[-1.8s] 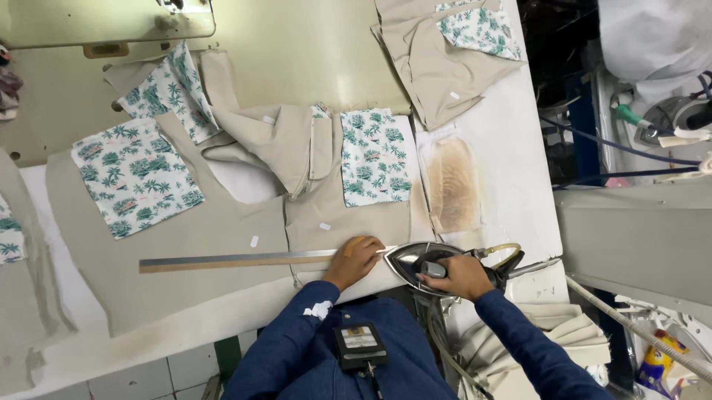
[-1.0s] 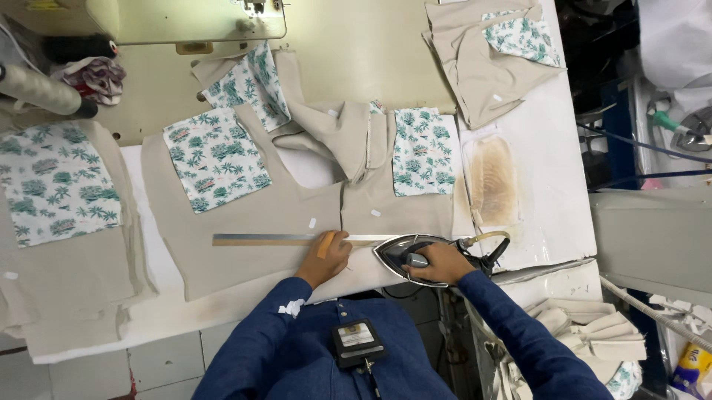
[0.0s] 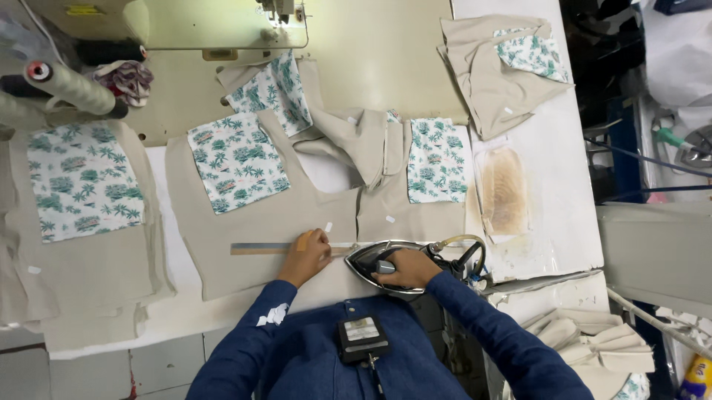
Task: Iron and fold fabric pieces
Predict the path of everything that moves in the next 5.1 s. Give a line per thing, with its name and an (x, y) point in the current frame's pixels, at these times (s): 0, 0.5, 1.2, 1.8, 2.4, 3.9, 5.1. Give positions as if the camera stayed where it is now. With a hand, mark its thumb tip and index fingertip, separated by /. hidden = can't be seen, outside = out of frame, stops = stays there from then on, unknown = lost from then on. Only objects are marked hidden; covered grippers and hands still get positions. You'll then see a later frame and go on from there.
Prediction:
black and silver steam iron: (394, 268) (350, 274) (271, 294) (211, 297) (170, 305) (500, 250) (514, 173)
long metal ruler strip: (358, 246) (350, 249) (332, 252) (332, 251) (332, 251) (338, 249) (427, 259)
left hand: (333, 267)/(327, 262) (305, 271)/(299, 272) (257, 283)/(251, 283) (209, 291)/(205, 295) (156, 320)/(152, 316) (332, 254)/(331, 253) (274, 261)/(274, 246)
right hand: (373, 283)/(386, 277) (337, 294)/(348, 283) (280, 301)/(297, 287) (245, 302)/(272, 290) (208, 314)/(239, 290) (488, 215)/(502, 237) (365, 277)/(362, 273)

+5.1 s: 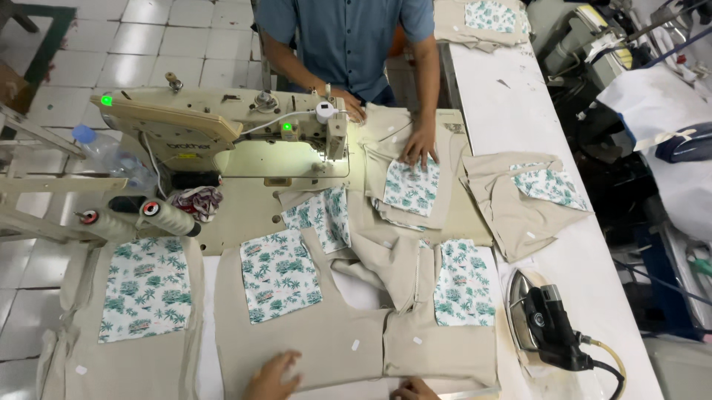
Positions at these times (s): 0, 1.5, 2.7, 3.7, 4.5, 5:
beige shorts with floral pockets: (373, 328) (391, 316) (343, 366) (348, 268) stops
left hand: (302, 376)/(304, 358) (409, 351)/(406, 357) (224, 321)/(185, 328) unknown
right hand: outside/(389, 396) outside/(397, 395) (504, 319)/(497, 288) (457, 317)/(469, 307) (465, 311)/(463, 306) (468, 306)/(474, 309)

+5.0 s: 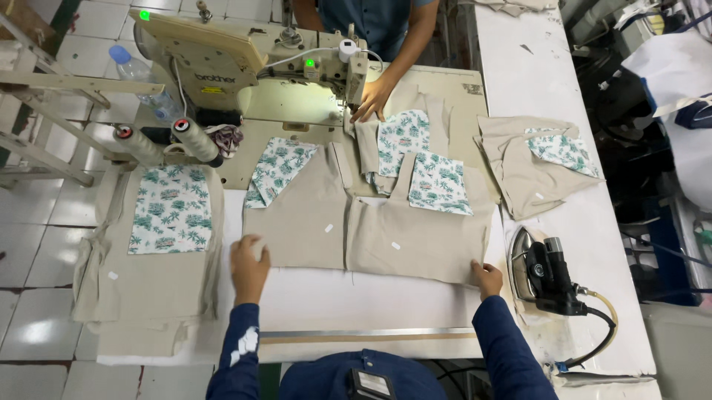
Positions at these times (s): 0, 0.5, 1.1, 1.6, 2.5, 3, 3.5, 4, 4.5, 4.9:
black and silver steam iron: (543, 273) (543, 273) (543, 273) (543, 273) (543, 273) (543, 273) (544, 303) (511, 343) (451, 333) (411, 329)
long metal ruler strip: (367, 334) (367, 334) (362, 335) (348, 307) (374, 294) (387, 293) (384, 294) (383, 293) (385, 297) (378, 297)
beige shorts with floral pockets: (358, 224) (354, 222) (356, 262) stops
left hand: (274, 254)/(263, 245) (234, 234)/(234, 241) (299, 305)/(285, 291) (336, 314)/(325, 308) (459, 326)/(462, 323) (463, 324)/(469, 327) (463, 324)/(467, 327) (449, 322)/(451, 317) (388, 318)/(381, 315) (357, 318)/(352, 311)
right hand: (473, 261)/(478, 266) (493, 235)/(493, 240) (431, 328)/(435, 309) (397, 315)/(392, 308) (470, 335)/(477, 324) (519, 294)/(520, 279) (539, 278)/(545, 299) (496, 356)/(506, 352) (432, 345)/(447, 344) (390, 339)/(406, 337)

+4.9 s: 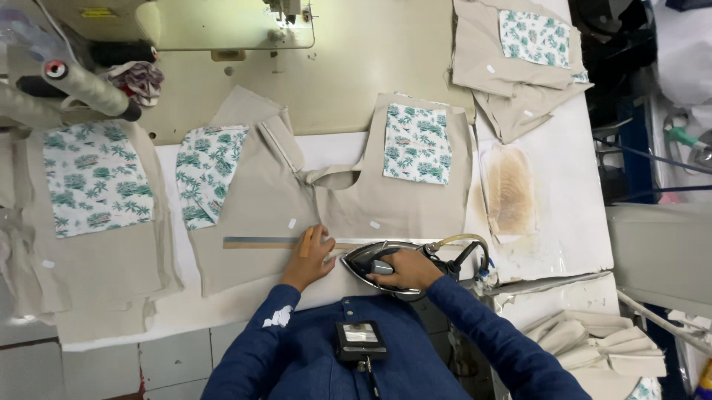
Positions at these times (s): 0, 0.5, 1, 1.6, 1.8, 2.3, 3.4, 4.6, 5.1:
black and silver steam iron: (389, 268) (370, 268) (352, 263) (318, 270) (310, 276) (282, 278) (275, 281) (245, 286) (220, 289)
long metal ruler strip: (352, 242) (345, 246) (344, 240) (340, 240) (337, 241) (325, 246) (287, 254) stops
left hand: (334, 263)/(328, 257) (327, 254)/(324, 254) (296, 268)/(289, 268) (270, 278)/(262, 278) (264, 273)/(257, 277) (223, 287)/(217, 290) (190, 290)/(193, 284) (156, 311)/(157, 310) (141, 303)/(141, 300)
right hand: (369, 281)/(385, 275) (350, 289)/(368, 280) (327, 288)/(348, 279) (290, 295)/(310, 284) (282, 301)/(304, 289) (246, 302)/(274, 290) (241, 307)/(266, 293) (204, 316)/(236, 299) (170, 323)/(205, 309)

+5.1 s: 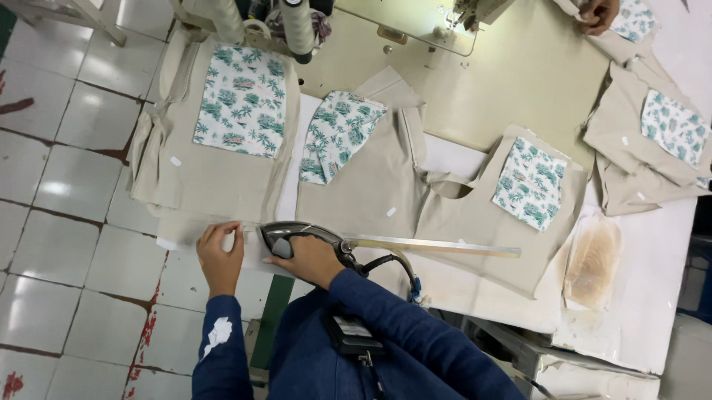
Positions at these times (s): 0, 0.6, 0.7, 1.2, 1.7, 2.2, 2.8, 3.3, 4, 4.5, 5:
black and silver steam iron: (307, 249) (510, 318) (542, 328) (590, 289) (602, 287) (602, 287) (602, 287) (602, 287) (596, 289) (559, 295) (531, 215)
long metal ruler strip: (389, 243) (401, 245) (405, 244) (415, 292) hidden hidden (427, 297) stops
beige shorts with floral pockets: (429, 211) (429, 211) (429, 211) (429, 211) (419, 212) (432, 187) (475, 134) (394, 200) (417, 196) stops
left hand: (241, 234)/(242, 231) (397, 253)/(395, 247) (401, 250)/(397, 247) (423, 313)/(433, 294) (357, 133)/(372, 108) (396, 93)/(397, 79) (429, 32)/(401, 34) (406, 269)/(420, 271) (394, 240)/(402, 241) (376, 232)/(348, 219) (399, 244)/(358, 238)
right hand: (269, 264)/(295, 262) (515, 298)/(514, 319) (560, 303)/(552, 328) (631, 265)/(622, 289) (526, 170)/(535, 152) (536, 161)/(553, 137) (587, 170)/(567, 162) (435, 302)/(436, 295) (575, 272)/(605, 272) (568, 274)/(564, 274) (538, 198)/(543, 215)

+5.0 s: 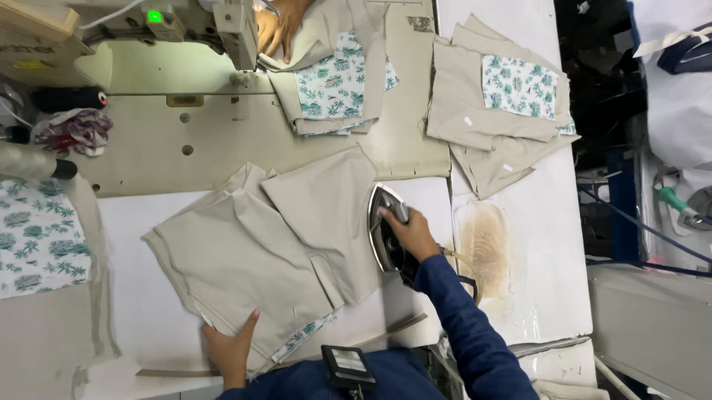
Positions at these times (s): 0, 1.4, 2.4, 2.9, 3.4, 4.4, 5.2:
black and silver steam iron: (395, 233) (486, 282) stops
beige shorts with floral pockets: (273, 256) (370, 296) outside hidden hidden hidden hidden
beige shorts with floral pockets: (47, 289) (47, 289) (47, 289) (47, 289) (47, 289) (42, 298) (266, 296)
left hand: (258, 320)/(218, 327) (250, 301)/(252, 292) unknown
right hand: (382, 222)/(397, 236) (376, 365)/(390, 343) outside (327, 322)/(334, 329) (287, 326)/(299, 329) (199, 312)/(188, 315) (433, 330)/(409, 307)

